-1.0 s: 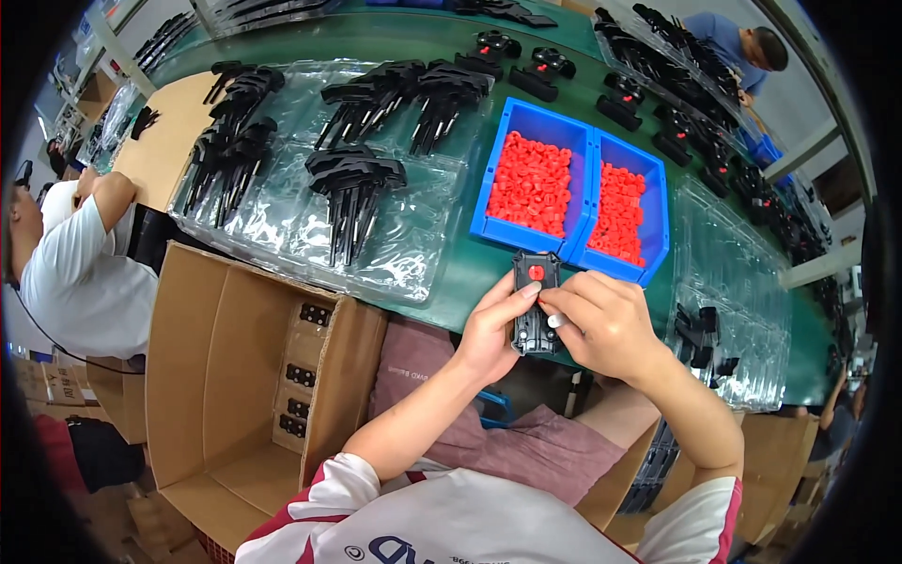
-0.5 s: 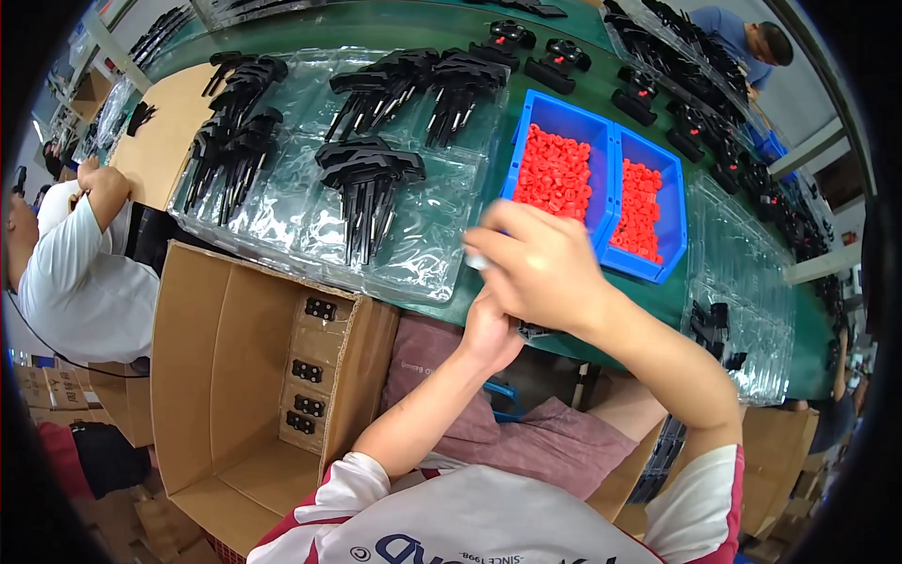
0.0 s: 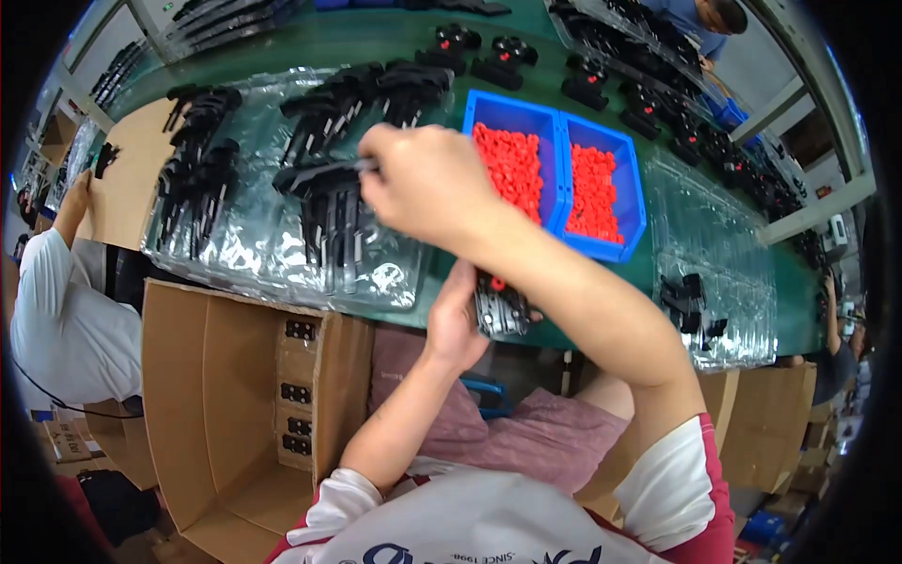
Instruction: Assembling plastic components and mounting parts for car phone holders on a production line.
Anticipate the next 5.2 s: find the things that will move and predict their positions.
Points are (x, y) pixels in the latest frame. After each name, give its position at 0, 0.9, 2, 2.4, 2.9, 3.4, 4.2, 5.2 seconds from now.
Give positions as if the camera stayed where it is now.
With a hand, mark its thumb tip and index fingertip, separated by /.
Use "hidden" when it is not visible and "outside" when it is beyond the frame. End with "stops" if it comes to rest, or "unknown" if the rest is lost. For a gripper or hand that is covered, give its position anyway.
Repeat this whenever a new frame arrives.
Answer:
black phone holder body with red gear: (502, 306) (540, 319) (536, 306) (535, 299) (537, 303) (528, 297) (546, 303) (549, 305)
black T-shaped clamp arm with springs: (324, 175) (555, 262) (539, 247) (531, 241) (530, 248) (516, 241) (556, 249) (562, 248)
black tweezers: hidden hidden (608, 392) (581, 402) (599, 395) (604, 392) (613, 386) (599, 403)
left hand: (465, 257)/(497, 244) (541, 304)/(556, 283) (549, 313)/(543, 281) (547, 304)/(535, 271) (548, 307)/(534, 276) (543, 298)/(524, 268) (556, 314)/(551, 274) (559, 312)/(560, 276)
right hand: (390, 170)/(391, 159) (610, 295)/(603, 293) (582, 377)/(574, 381) (564, 377)/(560, 376) (567, 381)/(567, 378) (549, 375)/(552, 370) (589, 368)/(567, 384) (566, 403)/(559, 404)

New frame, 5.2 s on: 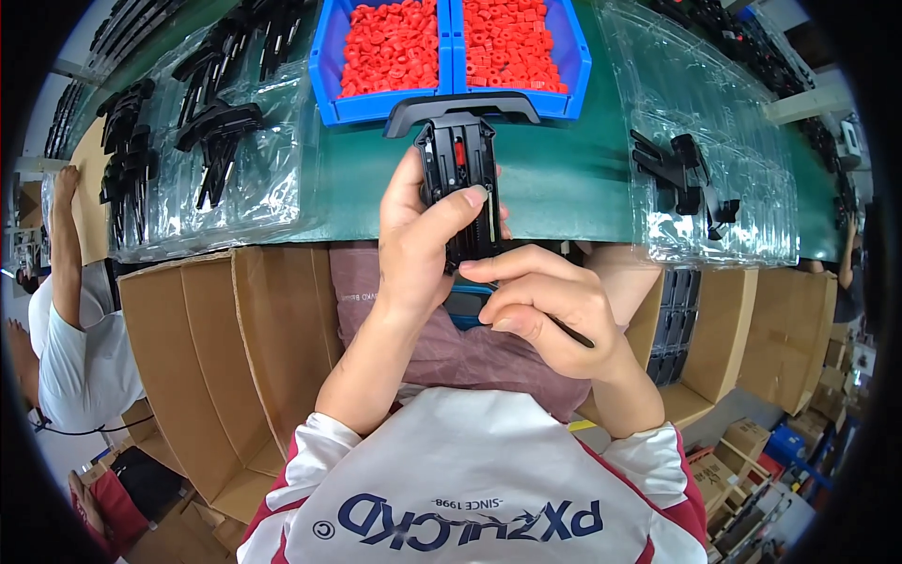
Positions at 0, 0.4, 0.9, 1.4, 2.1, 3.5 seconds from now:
black phone holder body with red gear: (461, 186) (463, 180) (479, 205) (534, 193) (546, 224) (552, 216)
black T-shaped clamp arm with springs: (459, 109) (454, 100) (469, 119) (516, 105) (530, 140) (559, 141)
black tweezers: (550, 319) (591, 322) (599, 348) (605, 372) (552, 367) hidden
black forked clamp arm: hidden hidden (694, 184) (602, 253) (583, 274) (552, 285)
left hand: (474, 194)/(473, 147) (472, 187)/(464, 139) (481, 205)/(479, 156) (513, 230)/(516, 151) (545, 213)/(526, 173) (558, 199)/(550, 154)
right hand: (499, 319)/(491, 321) (540, 318)/(525, 322) (698, 219)/(692, 196) (552, 338)/(580, 301) (534, 325)/(551, 303) (631, 288)/(637, 288)

